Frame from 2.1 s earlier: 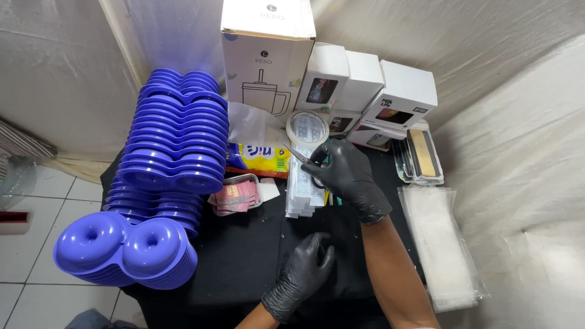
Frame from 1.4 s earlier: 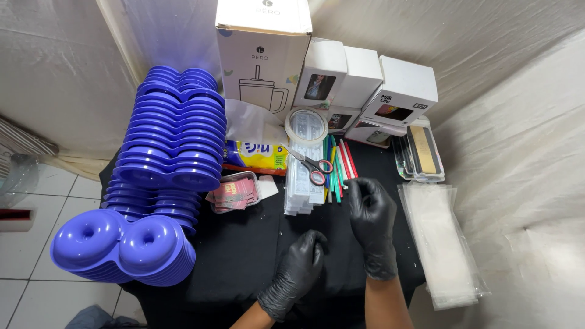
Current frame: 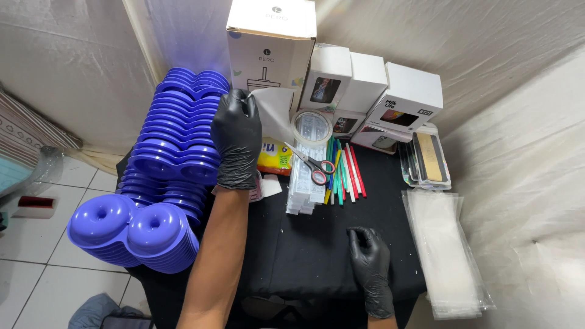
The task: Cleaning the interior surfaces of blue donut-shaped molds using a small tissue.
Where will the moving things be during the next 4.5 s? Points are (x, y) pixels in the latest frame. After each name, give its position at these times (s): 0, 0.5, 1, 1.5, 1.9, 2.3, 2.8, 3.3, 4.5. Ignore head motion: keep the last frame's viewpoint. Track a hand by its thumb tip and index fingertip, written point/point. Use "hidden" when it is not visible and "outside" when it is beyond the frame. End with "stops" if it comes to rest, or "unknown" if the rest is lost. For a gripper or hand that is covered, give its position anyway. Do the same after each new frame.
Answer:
white tissue: (272, 111) (277, 107) (319, 251) (346, 247) (339, 257) (328, 241) (328, 239) (316, 244) (328, 255)
left hand: (248, 97)/(246, 99) (253, 85)/(251, 81) (348, 310)/(342, 302) (314, 242)/(314, 224) (317, 262)/(307, 218) (300, 246)/(284, 208) (295, 256)/(297, 243) (308, 257)/(300, 211) (311, 231)/(311, 243)
right hand: (353, 234)/(349, 231) (353, 234)/(350, 231) (341, 256)/(355, 230) (370, 235)/(360, 226) (368, 235)/(361, 233) (358, 246)/(360, 229) (366, 257)/(368, 241) (353, 247)/(352, 241) (355, 254)/(344, 252)

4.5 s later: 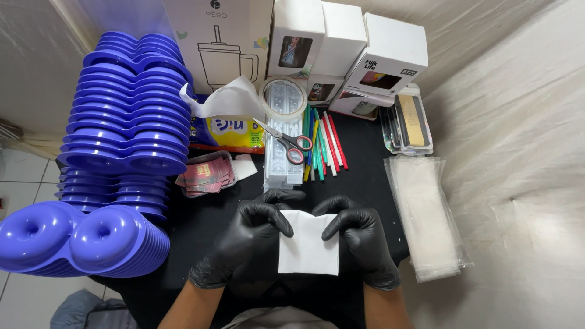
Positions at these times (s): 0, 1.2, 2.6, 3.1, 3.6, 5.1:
white tissue: (308, 243) (302, 227) (305, 238) (342, 214) (335, 209) (337, 214)
blue double donut mold: (69, 237) (69, 237) (69, 237) (69, 237) (69, 237) (222, 260)
left hand: (287, 221)/(289, 235) (293, 229)/(292, 210) (294, 233)/(297, 219) (324, 250)/(333, 221) (334, 256)/(340, 215) outside/(254, 278)
right hand: (337, 238)/(325, 240) (308, 231)/(305, 211) (318, 232)/(318, 230) (353, 215)/(358, 217) (335, 237)/(343, 210) (332, 239)/(345, 209)

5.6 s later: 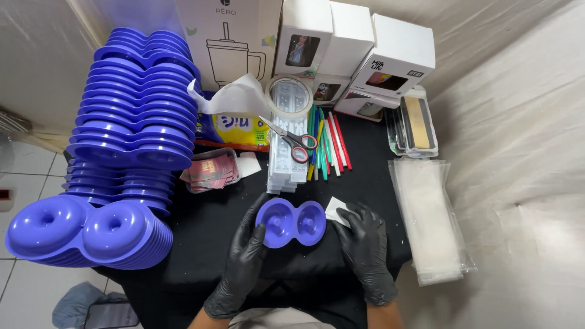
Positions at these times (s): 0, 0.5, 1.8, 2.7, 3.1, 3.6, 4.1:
white tissue: (337, 210) (341, 211) (299, 205) (313, 218) (301, 211) (295, 229) (302, 232)
blue double donut mold: (292, 224) (288, 221) (287, 223) (277, 242) (274, 238) (280, 239) (292, 239)
left hand: (264, 224)/(265, 195) (288, 245)/(261, 190) (286, 244)/(262, 195) (273, 221)/(279, 194) (285, 212)/(294, 195) (286, 213)/(299, 201) (291, 228)/(299, 199)
right hand: (336, 221)/(339, 212) (339, 222)/(345, 208) (298, 219)/(299, 198) (323, 226)/(321, 211) (311, 237)/(291, 210) (318, 244)/(295, 230) (300, 227)/(297, 241)

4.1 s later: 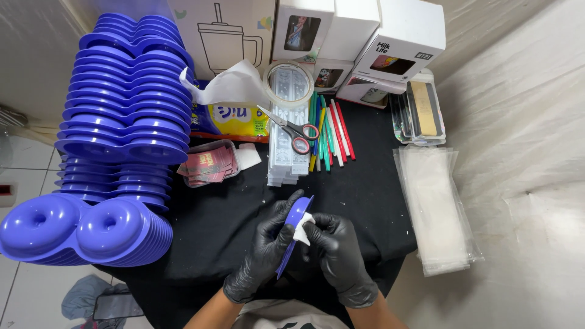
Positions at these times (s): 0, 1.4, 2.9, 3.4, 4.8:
white tissue: (303, 228) (312, 202) (300, 222) (301, 236) (297, 227)
blue double donut mold: (293, 235) (296, 251) (281, 241) (296, 239) (281, 238)
left hand: (292, 225)/(301, 194) (288, 230)/(299, 203) (292, 212)/(301, 190) (292, 217)/(310, 196) (272, 210)/(289, 192)
right hand: (301, 223)/(298, 237) (303, 213)/(311, 204) (319, 234)/(301, 218) (295, 241)/(295, 239) (304, 235)/(298, 219)

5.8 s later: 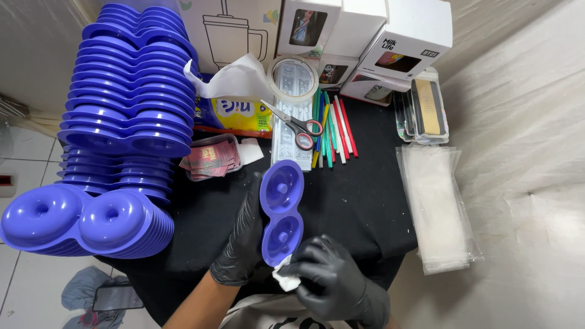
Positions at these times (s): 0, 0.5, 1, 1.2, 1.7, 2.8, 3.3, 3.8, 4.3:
white tissue: (286, 276) (290, 238) (282, 251) (279, 263) (282, 254) (293, 261) (287, 247) (287, 262) (305, 236)
blue double donut mold: (282, 215) (287, 218) (284, 219) (283, 225) (270, 229) (277, 230) (281, 232) (270, 227) (280, 240)
left hand: (271, 196)/(280, 175) (283, 183)/(290, 172) (273, 185)/(280, 176) (268, 200)/(271, 183) (238, 230)/(259, 192) (239, 205)/(266, 202) (266, 197)/(277, 185) (258, 218)/(243, 196) (269, 217)/(262, 192)
right hand: (299, 278)/(280, 272) (311, 242)/(294, 232) (286, 251)/(284, 241) (281, 267)/(278, 257) (276, 257)/(275, 265) (297, 266)/(294, 261) (312, 252)/(290, 239) (284, 269)/(289, 265) (303, 240)/(300, 249)

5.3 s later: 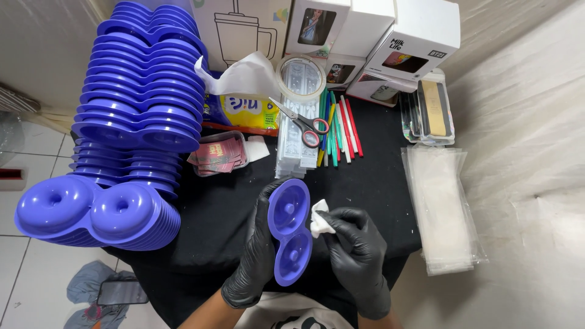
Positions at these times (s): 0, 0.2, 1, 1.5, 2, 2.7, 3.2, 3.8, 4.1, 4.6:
white tissue: (320, 219) (292, 245) (342, 217) (312, 231) (313, 208) (292, 232) (309, 240) (287, 259) (293, 276) (293, 256)
blue double donut mold: (292, 233) (293, 234) (293, 241) (298, 229) (301, 232) (293, 257) (291, 254) (295, 237) stops
left hand: (271, 201)/(291, 184) (275, 199)/(296, 183) (285, 208)/(299, 190) (291, 226)/(299, 196) (294, 224)/(299, 200) (295, 213)/(316, 211) (292, 207)/(304, 195) (291, 207)/(293, 186) (291, 216)/(287, 188) (275, 196)/(301, 193)
right hand: (323, 226)/(323, 213) (309, 240)/(293, 224) (341, 222)/(343, 210) (312, 232)/(315, 220) (308, 211)/(313, 207) (295, 238)/(289, 232) (321, 253)/(300, 255) (294, 257)/(284, 252) (311, 273)/(286, 272) (302, 248)/(298, 236)

